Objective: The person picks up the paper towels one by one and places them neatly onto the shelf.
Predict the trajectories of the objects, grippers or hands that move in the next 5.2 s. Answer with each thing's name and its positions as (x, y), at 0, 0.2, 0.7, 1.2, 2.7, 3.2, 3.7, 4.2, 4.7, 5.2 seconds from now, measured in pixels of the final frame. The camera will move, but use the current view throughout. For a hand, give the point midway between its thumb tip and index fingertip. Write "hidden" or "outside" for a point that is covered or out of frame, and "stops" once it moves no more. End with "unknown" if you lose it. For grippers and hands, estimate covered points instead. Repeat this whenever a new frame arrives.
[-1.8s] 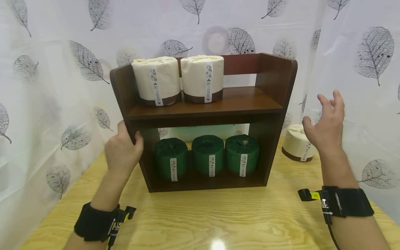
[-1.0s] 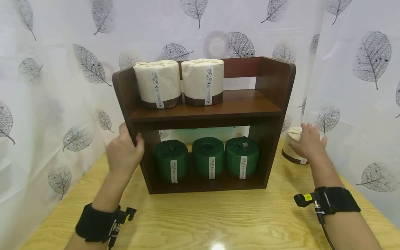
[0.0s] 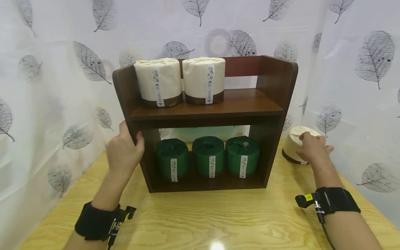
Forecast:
cream-wrapped toilet paper roll: (299, 145) (298, 145) (298, 143) (313, 115) (349, 78) (309, 87) (275, 95) (262, 80) (251, 71) (250, 70)
right hand: (300, 145) (301, 145) (303, 138) (320, 116) (347, 112) (315, 124) (286, 123) (267, 95) (254, 76) (252, 73)

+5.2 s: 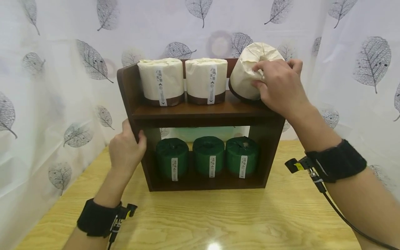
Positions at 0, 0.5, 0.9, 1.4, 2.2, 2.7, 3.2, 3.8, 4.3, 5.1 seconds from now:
cream-wrapped toilet paper roll: (253, 72) (248, 74) (246, 79) (246, 80) (247, 80) (249, 79) (248, 80) (249, 79) (251, 80) (253, 80)
right hand: (254, 75) (245, 66) (241, 52) (235, 56) (238, 59) (242, 57) (239, 60) (241, 59) (255, 59) (244, 54)

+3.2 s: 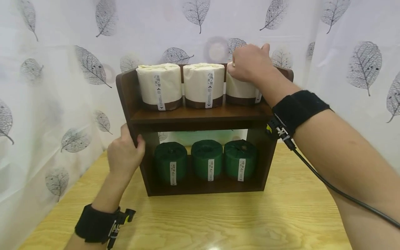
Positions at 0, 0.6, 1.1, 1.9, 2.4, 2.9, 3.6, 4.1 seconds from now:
right hand: (236, 64) (237, 64) (251, 63) (240, 59) (239, 67) (243, 67) (243, 67) (210, 59)

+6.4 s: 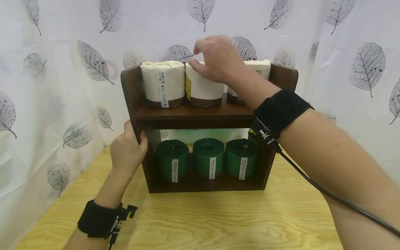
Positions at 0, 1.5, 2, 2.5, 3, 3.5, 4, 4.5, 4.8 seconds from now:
right hand: (193, 57) (212, 68) (221, 67) (224, 65) (220, 56) (169, 38) (144, 46) (140, 65) (142, 66)

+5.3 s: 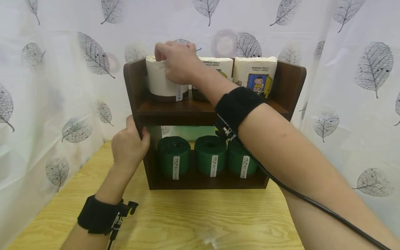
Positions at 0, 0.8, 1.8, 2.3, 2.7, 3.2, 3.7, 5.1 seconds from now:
right hand: (164, 62) (176, 57) (163, 61) (169, 60) (172, 64) (172, 61) (171, 63) (169, 137)

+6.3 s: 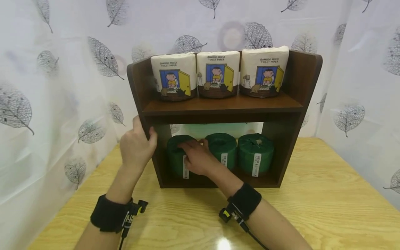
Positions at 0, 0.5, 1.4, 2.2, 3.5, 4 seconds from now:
right hand: (182, 150) (186, 153) (174, 155) (181, 156) (176, 150) (173, 159)

